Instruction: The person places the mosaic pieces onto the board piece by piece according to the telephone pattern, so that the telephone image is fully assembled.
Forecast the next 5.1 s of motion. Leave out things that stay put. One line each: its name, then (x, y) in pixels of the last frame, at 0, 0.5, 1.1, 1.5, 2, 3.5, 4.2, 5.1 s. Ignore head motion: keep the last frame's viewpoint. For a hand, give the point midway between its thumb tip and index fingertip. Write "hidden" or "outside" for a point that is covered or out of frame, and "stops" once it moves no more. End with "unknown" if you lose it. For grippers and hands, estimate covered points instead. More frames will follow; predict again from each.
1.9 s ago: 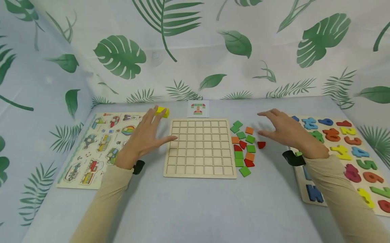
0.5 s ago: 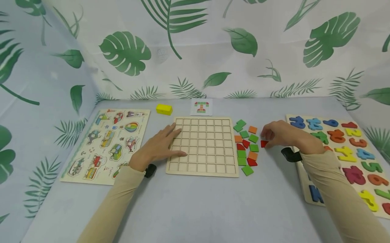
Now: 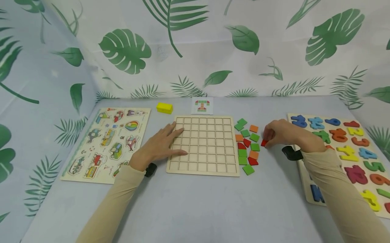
red quarter-circle tile: (264, 143) (264, 143) (265, 143) (265, 140) (248, 132) (221, 124) (219, 127) (218, 127)
right hand: (271, 145) (270, 145) (269, 146) (268, 142) (253, 133) (227, 122) (224, 125) (224, 125)

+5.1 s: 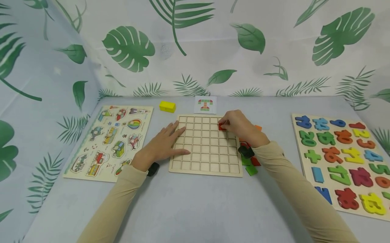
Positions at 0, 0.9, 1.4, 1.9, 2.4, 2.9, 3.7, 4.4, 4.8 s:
green square tile: (249, 134) (249, 134) (249, 134) (249, 134) (249, 134) (249, 135) (249, 134) (229, 123) (216, 123)
right hand: (227, 125) (228, 127) (250, 129) (255, 134) (252, 137) (253, 137) (254, 135) (234, 123) (222, 122)

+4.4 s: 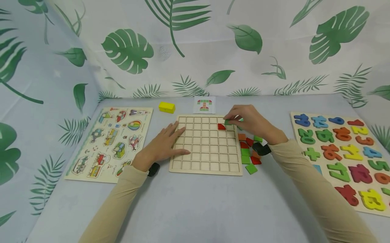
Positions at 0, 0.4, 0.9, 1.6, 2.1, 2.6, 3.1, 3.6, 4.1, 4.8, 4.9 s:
green square tile: (228, 122) (215, 123) (213, 125) stops
right hand: (233, 123) (221, 122) (218, 124) (219, 125) (218, 125) (218, 126) (219, 127) (239, 121) (251, 123) stops

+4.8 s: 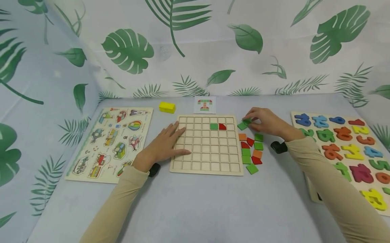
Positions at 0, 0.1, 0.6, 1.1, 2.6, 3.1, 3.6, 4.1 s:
green square tile: (247, 122) (248, 121) (251, 123) (251, 123) (208, 123) (205, 125) stops
right hand: (252, 123) (252, 123) (256, 124) (256, 125) (214, 122) (211, 125) stops

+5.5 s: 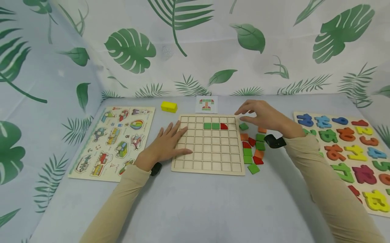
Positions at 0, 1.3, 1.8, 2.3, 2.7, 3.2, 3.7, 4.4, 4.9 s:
green square tile: (244, 127) (243, 128) (244, 128) (246, 128) (246, 128) (237, 122) (207, 120) (200, 125) (199, 126)
right hand: (244, 119) (249, 129) (249, 130) (251, 130) (252, 130) (243, 123) (214, 120) (205, 124) (204, 125)

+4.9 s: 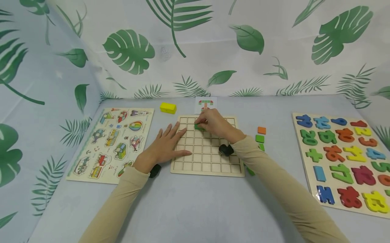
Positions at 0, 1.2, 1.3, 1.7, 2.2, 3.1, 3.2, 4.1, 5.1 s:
right hand: (203, 126) (203, 125) (202, 125) (203, 127) (203, 129) (249, 128) (251, 132) (254, 141) (257, 144)

